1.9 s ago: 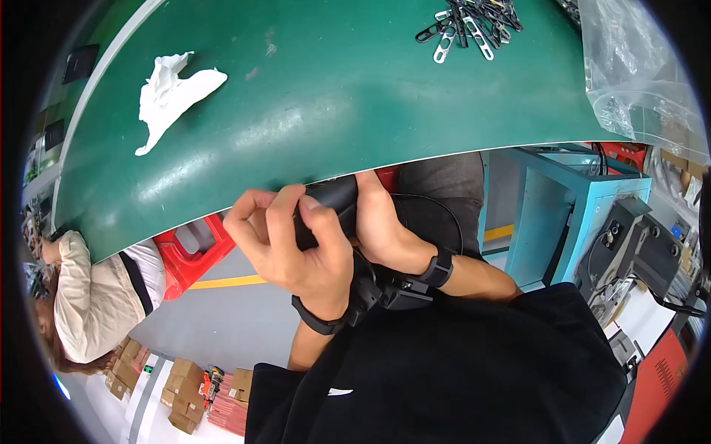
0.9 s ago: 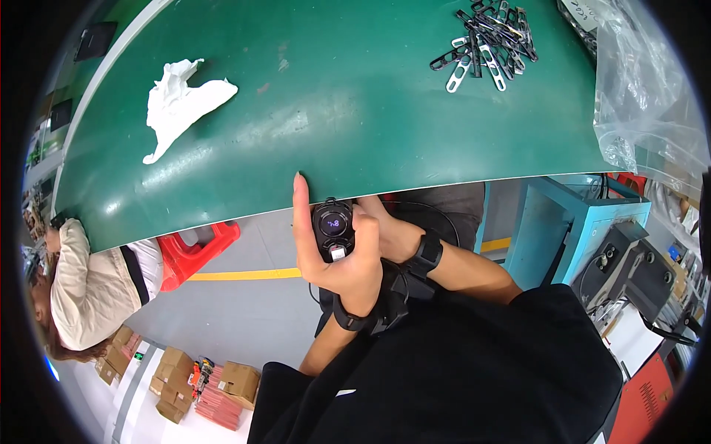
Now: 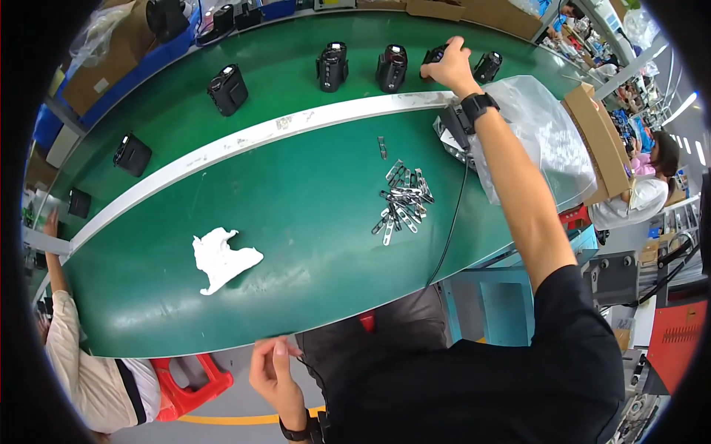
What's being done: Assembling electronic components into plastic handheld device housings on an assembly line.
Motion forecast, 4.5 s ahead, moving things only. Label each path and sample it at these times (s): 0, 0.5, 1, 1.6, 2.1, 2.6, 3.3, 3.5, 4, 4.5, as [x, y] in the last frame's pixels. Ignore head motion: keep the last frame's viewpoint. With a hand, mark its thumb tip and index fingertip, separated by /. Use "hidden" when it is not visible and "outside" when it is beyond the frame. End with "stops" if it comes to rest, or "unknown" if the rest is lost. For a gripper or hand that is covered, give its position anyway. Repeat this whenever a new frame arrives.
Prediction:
black handheld device: [435, 57] [517, 93] stops
black handheld device: [391, 67] [393, 67] [331, 287] [312, 322] [315, 329] [315, 327] [339, 361] [327, 347] [330, 346] [380, 102]
small slotted trim strip: [382, 147] [382, 147] [363, 155] [335, 168] [312, 312] [313, 313] hidden hidden hidden hidden
left hand: [280, 346]/[284, 341] [283, 344]/[282, 335] [352, 275]/[318, 229] [289, 289]/[290, 272] [281, 281]/[294, 266] [292, 290]/[288, 271] [334, 357]/[279, 338] [337, 342]/[284, 322] [342, 331]/[301, 323] [321, 353]/[313, 316]
right hand: [418, 69]/[450, 41] [405, 79]/[394, 38] [364, 167]/[378, 158] [348, 185]/[359, 183] [324, 316]/[340, 306] [329, 309]/[329, 297] [355, 333]/[333, 323] [339, 312]/[320, 325] [327, 310]/[315, 327] [366, 116]/[383, 75]

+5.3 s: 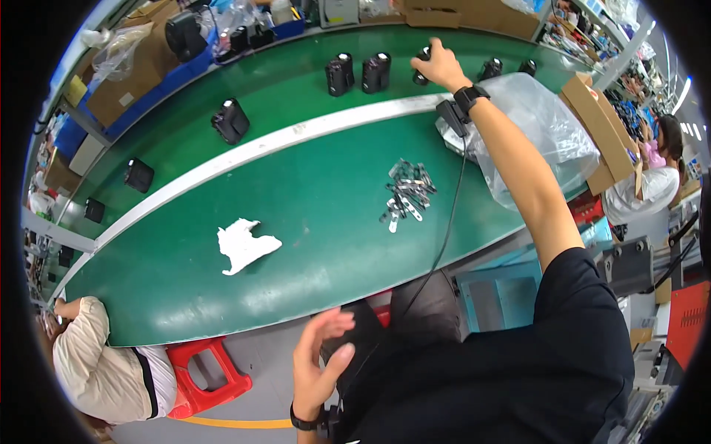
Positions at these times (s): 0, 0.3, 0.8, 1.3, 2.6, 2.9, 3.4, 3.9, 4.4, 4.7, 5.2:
black handheld device: [423, 64] [358, 264] [335, 324] [391, 328] [344, 304] [334, 305] [330, 336] [345, 328] [387, 293] [374, 65] [365, 81]
black handheld device: [340, 73] [340, 73] [340, 73] [340, 73] [340, 73] [340, 73] [340, 73] [340, 73] [340, 73] [340, 73] [412, 59]
small slotted trim strip: hidden hidden [406, 183] [389, 283] [346, 294] [343, 306] hidden hidden hidden hidden hidden
left hand: [345, 340]/[326, 302] [377, 274]/[336, 226] [345, 317]/[327, 285] [409, 345]/[401, 290] [325, 279]/[332, 262] [316, 298]/[310, 275] [326, 331]/[298, 317] [355, 321]/[315, 298] [337, 322]/[315, 289] [319, 334]/[312, 310] [328, 362]/[316, 331]
right hand: [412, 64]/[431, 43] [362, 243]/[361, 202] [414, 186]/[421, 179] [399, 273]/[392, 270] [354, 294]/[362, 290] [353, 311]/[341, 289] [347, 321]/[333, 324] [350, 288]/[330, 312] [400, 269]/[360, 281] [348, 82]/[380, 60] [402, 68]/[408, 37]

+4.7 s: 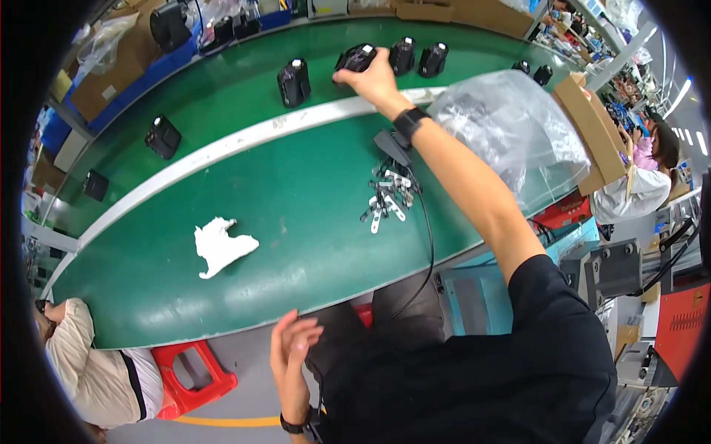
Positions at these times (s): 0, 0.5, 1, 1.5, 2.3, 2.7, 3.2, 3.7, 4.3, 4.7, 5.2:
black handheld device: [355, 60] [412, 62] stops
black handheld device: [402, 55] [405, 58] [353, 259] [317, 312] [345, 314] [310, 305] [310, 312] [306, 318] [328, 357] [327, 329] [323, 342]
small slotted trim strip: hidden hidden hidden [391, 171] [353, 256] [338, 281] [341, 292] hidden hidden hidden hidden
left hand: [299, 339]/[292, 313] [308, 367]/[296, 335] [372, 272]/[333, 219] [332, 308]/[313, 268] [364, 312]/[340, 257] [301, 271]/[305, 249] [316, 272]/[310, 257] [297, 306]/[272, 286] [340, 341]/[293, 323] [343, 318]/[310, 296] [331, 318]/[307, 296]
right hand: [331, 77]/[365, 55] [388, 64]/[395, 32] [365, 236]/[361, 196] [396, 175]/[400, 168] [367, 255]/[368, 247] [346, 292]/[348, 291] [343, 300]/[347, 293] [324, 317]/[316, 277] [348, 312]/[329, 318] [339, 292]/[326, 308] [348, 292]/[329, 313]

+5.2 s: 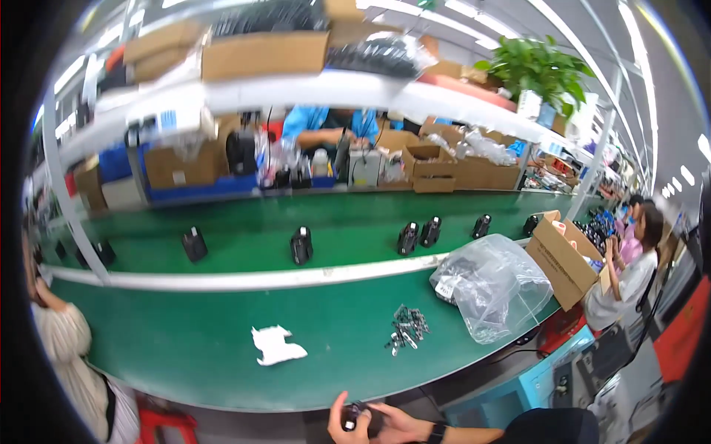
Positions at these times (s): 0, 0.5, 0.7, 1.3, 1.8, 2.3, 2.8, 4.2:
black handheld device: [358, 418] [396, 234] [392, 236] [409, 236] stops
black handheld device: [408, 238] [408, 238] [408, 238] [366, 307] [322, 372] [323, 387] [359, 402] [373, 380]
small slotted trim strip: hidden hidden hidden hidden hidden [416, 325] [414, 329] [381, 363]
left hand: [359, 414]/[340, 396] [303, 410]/[287, 392] [298, 407]/[283, 391] [313, 423]/[305, 405] [360, 366]/[353, 346] [350, 376]/[359, 370] [394, 383]/[397, 342] [364, 344]/[370, 345]
right hand: [372, 401]/[352, 416] [354, 251]/[379, 232] [351, 253]/[375, 231] [407, 238]/[410, 225] [405, 315]/[418, 308] [420, 328]/[423, 326] [424, 330]/[426, 328] [390, 369]/[392, 370]

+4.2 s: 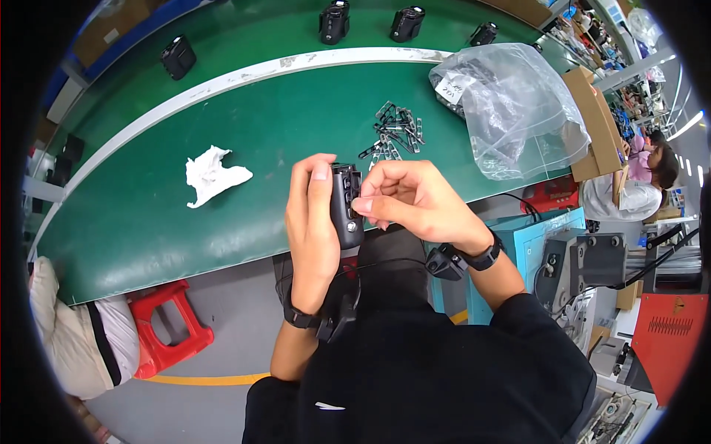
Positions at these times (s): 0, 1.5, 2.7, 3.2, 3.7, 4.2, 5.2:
black handheld device: [345, 205] [309, 271] [404, 16] stops
black handheld device: [334, 21] [334, 21] [334, 21] [358, 65] [280, 207] [301, 218] [304, 225]
small slotted trim strip: hidden hidden hidden hidden [390, 135] [370, 155] [315, 224]
left hand: [321, 162]/[333, 163] [319, 267]/[275, 245] [272, 319]/[268, 300] [320, 193]/[292, 155] [264, 214]/[286, 187] [255, 201]/[288, 172] [298, 201]/[294, 185]
right hand: [361, 206]/[364, 206] [322, 238]/[301, 255] [299, 29]/outside [341, 54]/[350, 33] [394, 133]/[401, 128] [375, 156]/[379, 157] [329, 231]/[327, 218]

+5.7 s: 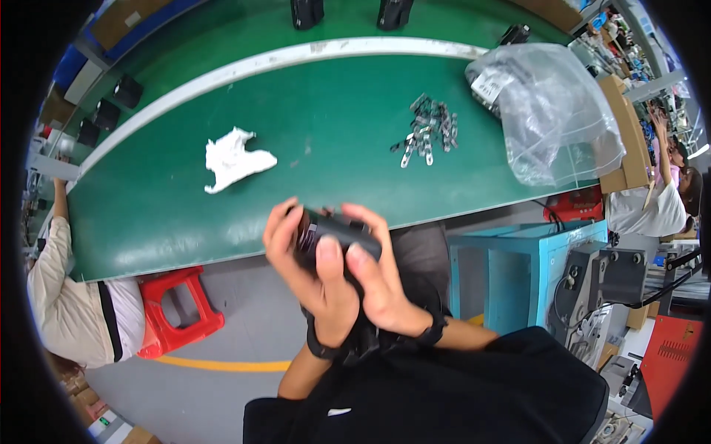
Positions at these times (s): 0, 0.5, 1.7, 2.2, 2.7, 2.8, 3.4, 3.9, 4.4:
black handheld device: [336, 239] [326, 272] [337, 275] [408, 59] [381, 0] [393, 4] [393, 4] hidden hidden
black handheld device: [307, 11] [307, 11] [307, 11] [307, 11] [307, 11] [307, 11] [315, 185] [360, 276] [366, 223]
left hand: [318, 241]/[296, 208] [325, 270]/[290, 246] [351, 253]/[315, 241] [304, 275]/[294, 241] [281, 295]/[280, 273] [285, 291]/[283, 268] [264, 146]/[281, 117] [316, 247]/[339, 215] [318, 192]/[342, 172]
right hand: [346, 249]/[346, 206] [341, 275]/[335, 237] [339, 233]/[320, 254] [435, 68]/[405, 56] [377, 12]/outside [371, 6]/outside [290, 151]/[273, 128] [364, 193]/[316, 215] [406, 158]/[363, 159]

